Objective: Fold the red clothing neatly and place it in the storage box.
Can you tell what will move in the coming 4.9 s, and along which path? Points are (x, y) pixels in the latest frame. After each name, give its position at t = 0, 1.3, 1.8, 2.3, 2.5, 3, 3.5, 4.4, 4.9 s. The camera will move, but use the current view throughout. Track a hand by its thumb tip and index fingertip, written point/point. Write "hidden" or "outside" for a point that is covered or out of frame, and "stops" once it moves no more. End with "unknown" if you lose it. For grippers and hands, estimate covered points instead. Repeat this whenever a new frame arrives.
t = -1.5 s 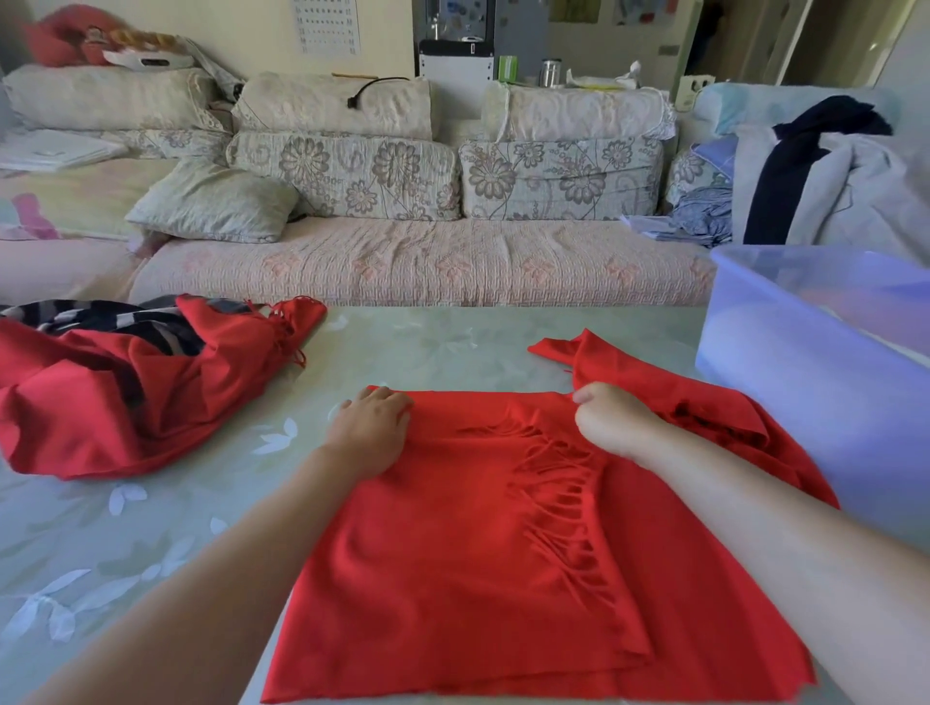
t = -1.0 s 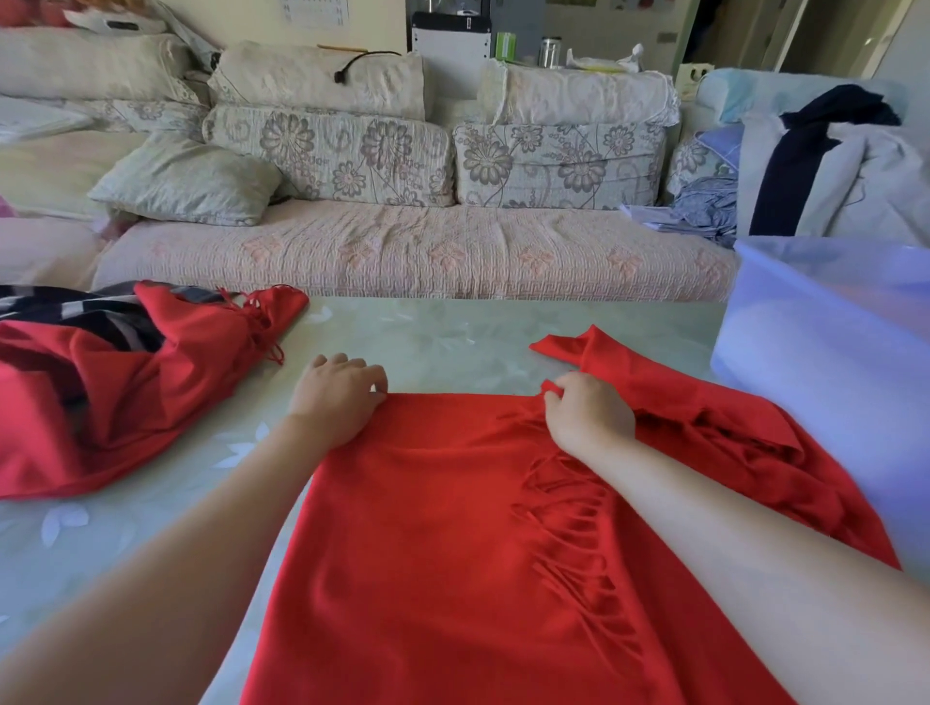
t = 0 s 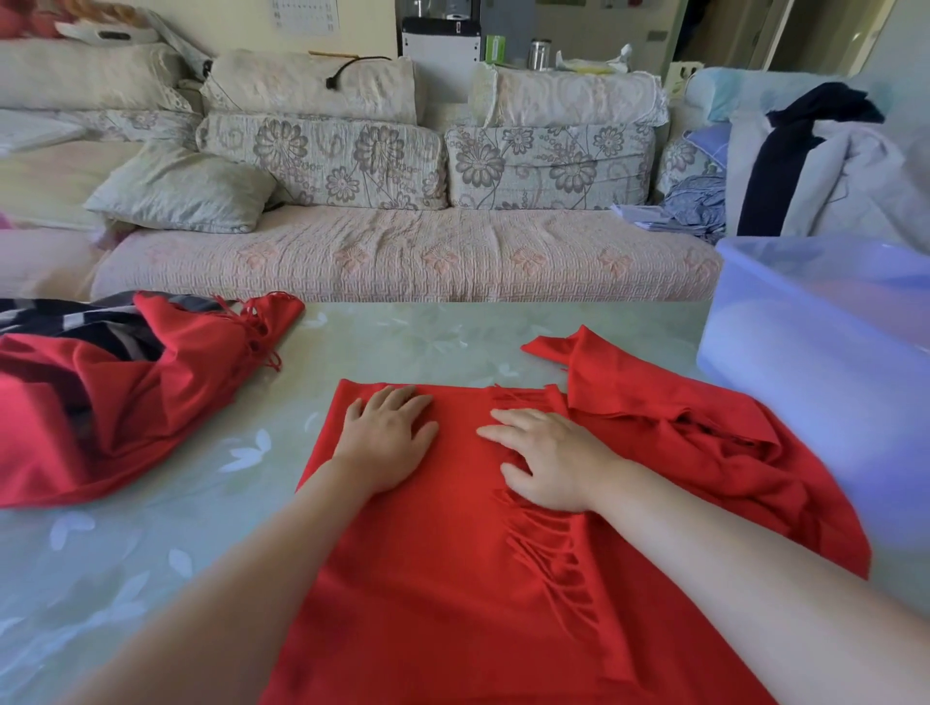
red fringed scarf: (552, 523) (568, 525) (566, 524) (554, 534) (556, 533) (476, 528) (356, 496) (356, 496) (374, 534)
bundle of red and black checked cloth: (116, 385) (116, 385) (116, 385) (116, 385) (116, 385) (116, 385) (136, 378) (113, 341) (109, 338)
left hand: (434, 423)/(430, 399) (272, 702)/(278, 703) outside/(369, 555) (379, 501)/(377, 447) (370, 509)/(360, 448) (224, 515)/(220, 458) (61, 446)/(74, 416) outside (96, 564)/(87, 533)
right hand: (505, 466)/(480, 428) (677, 683)/outside (520, 610)/(498, 527) (443, 519)/(453, 455) (418, 518)/(427, 454) (281, 482)/(314, 449) (159, 427)/(169, 346) (168, 360)/(136, 357) (200, 427)/(189, 437)

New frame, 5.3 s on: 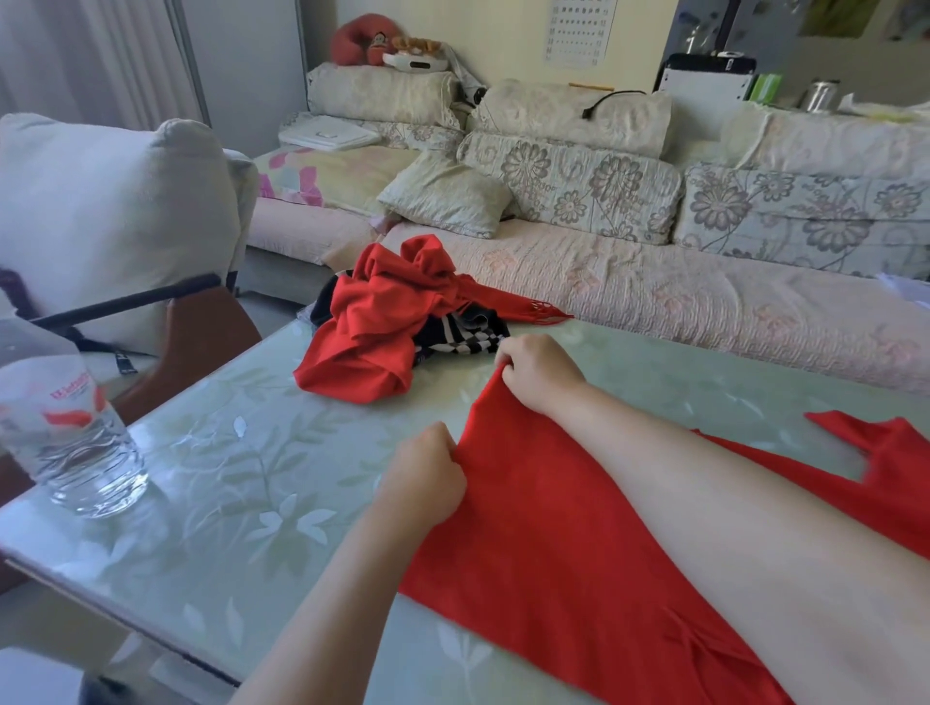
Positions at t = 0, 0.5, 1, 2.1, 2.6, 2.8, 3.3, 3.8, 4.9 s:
red fringed scarf: (625, 531) (586, 506) (659, 544) (651, 525) (652, 526) (637, 517) (649, 515) (675, 517) (653, 542)
left hand: (439, 465)/(449, 457) (442, 430)/(446, 401) (532, 447)/(507, 405) outside outside outside outside outside outside
right hand: (515, 366)/(499, 372) (458, 392)/(462, 355) (558, 426)/(561, 398) outside outside outside outside outside outside

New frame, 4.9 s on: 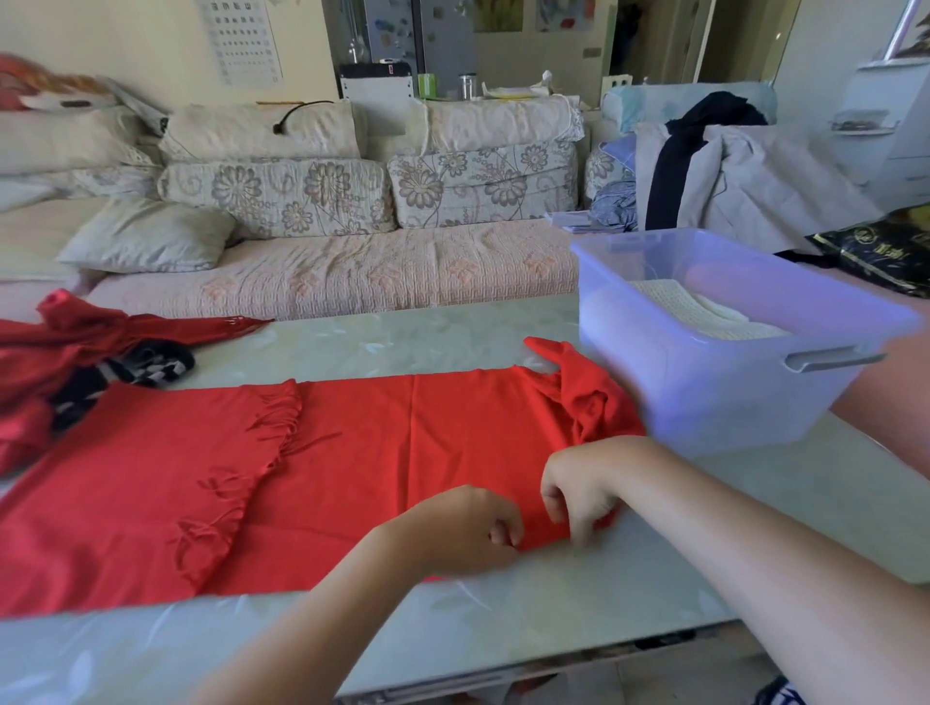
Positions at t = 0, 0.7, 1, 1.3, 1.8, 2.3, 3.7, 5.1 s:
red fringed scarf: (327, 480) (353, 480) (359, 481) (373, 487) (373, 487) (334, 482) (464, 469) (470, 456)
left hand: (511, 548)/(517, 541) (520, 462)/(507, 418) (492, 435)/(477, 399) (376, 429)/(377, 398) (187, 490)/(172, 451) (73, 495)/(74, 474) (314, 390)/(316, 394) (316, 569)/(331, 490)
right hand: (579, 543)/(559, 523) (532, 431)/(550, 400) (496, 430)/(501, 405) (410, 437)/(416, 412) (233, 443)/(238, 408) (182, 414)/(178, 407) (386, 344)/(374, 346) (498, 423)/(473, 434)

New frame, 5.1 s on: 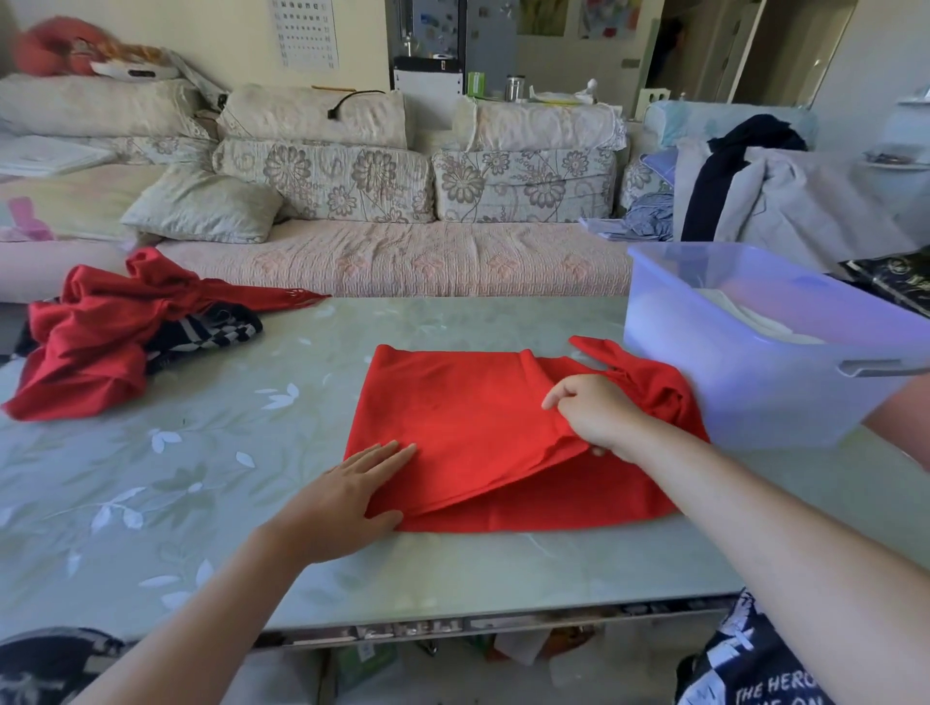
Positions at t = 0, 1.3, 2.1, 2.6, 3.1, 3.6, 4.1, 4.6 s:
red fringed scarf: (516, 436) (507, 470) (511, 481) (492, 467) (429, 462) (356, 452) (320, 458) (307, 454)
left hand: (402, 512)/(417, 445) (427, 407)/(418, 371) (427, 381)/(413, 353) (414, 406)/(405, 382) (311, 418)/(301, 386) (238, 413)/(225, 385) (409, 408)/(410, 388) (484, 419)/(486, 386)
right hand: (570, 400)/(545, 408) (542, 376)/(526, 375) (503, 383)/(512, 359) (462, 411)/(470, 384) (364, 423)/(382, 392) (298, 417)/(316, 388) (483, 408)/(458, 387) (547, 390)/(538, 391)

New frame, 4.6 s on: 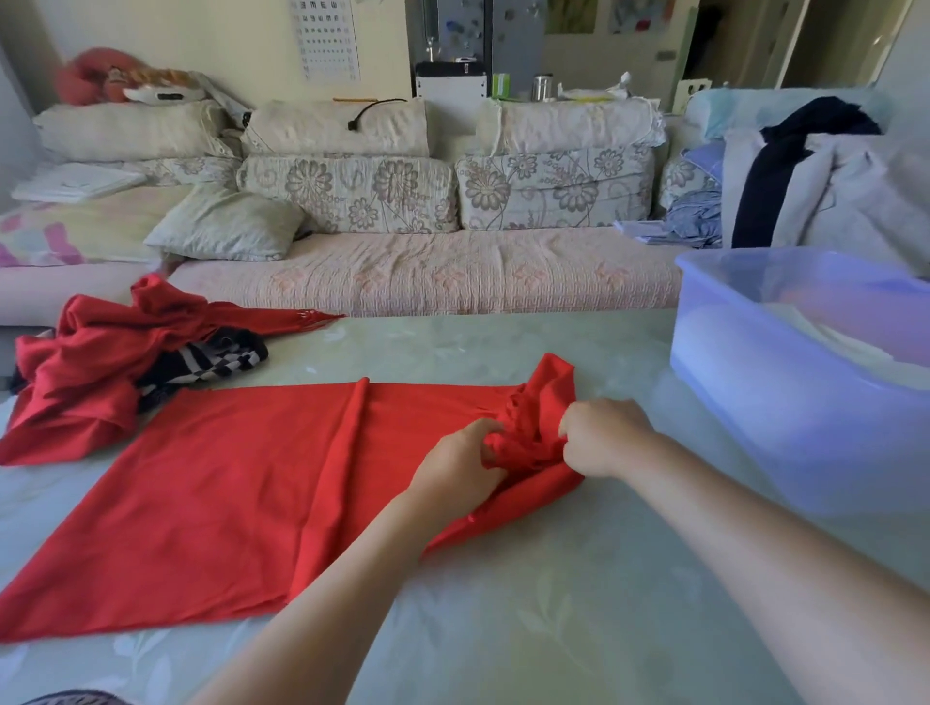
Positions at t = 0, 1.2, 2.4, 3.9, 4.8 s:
red fringed scarf: (312, 494) (390, 491) (343, 490) (308, 503) (331, 491)
left hand: (504, 471)/(505, 430) (519, 477)/(528, 438) (443, 434)/(415, 392) (342, 454)/(373, 451) (395, 508)/(395, 507)
right hand: (579, 437)/(568, 436) (640, 461)/(633, 435) (561, 394)/(548, 387) (515, 464)/(511, 467) (658, 477)/(628, 450)

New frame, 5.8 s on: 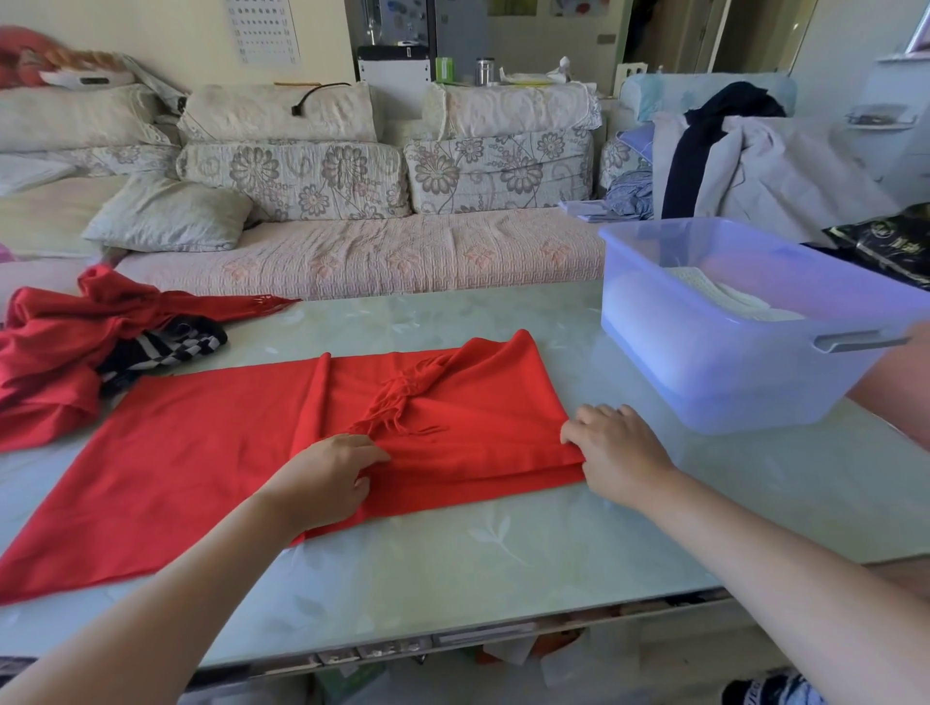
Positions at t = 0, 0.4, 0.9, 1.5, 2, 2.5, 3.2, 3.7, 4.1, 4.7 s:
red fringed scarf: (312, 451) (309, 448) (315, 451) (333, 453) (365, 442) (370, 455) (359, 454) (363, 450) (337, 458) (322, 446)
left hand: (363, 482)/(387, 461) (396, 477)/(394, 447) (341, 437)/(364, 431) (381, 417)/(386, 411) (450, 378)/(431, 354) (387, 328)/(399, 330) (357, 338)/(359, 343) (354, 349)/(369, 329) (401, 388)/(392, 362) (357, 472)/(363, 418)
right hand: (609, 476)/(579, 458) (561, 414)/(562, 420) (580, 462)/(558, 451) (520, 407)/(514, 403) (533, 364)/(547, 374) (501, 376)/(485, 350) (472, 357)/(466, 345) (466, 366)/(471, 342) (425, 369)/(434, 345) (403, 421)/(393, 388)

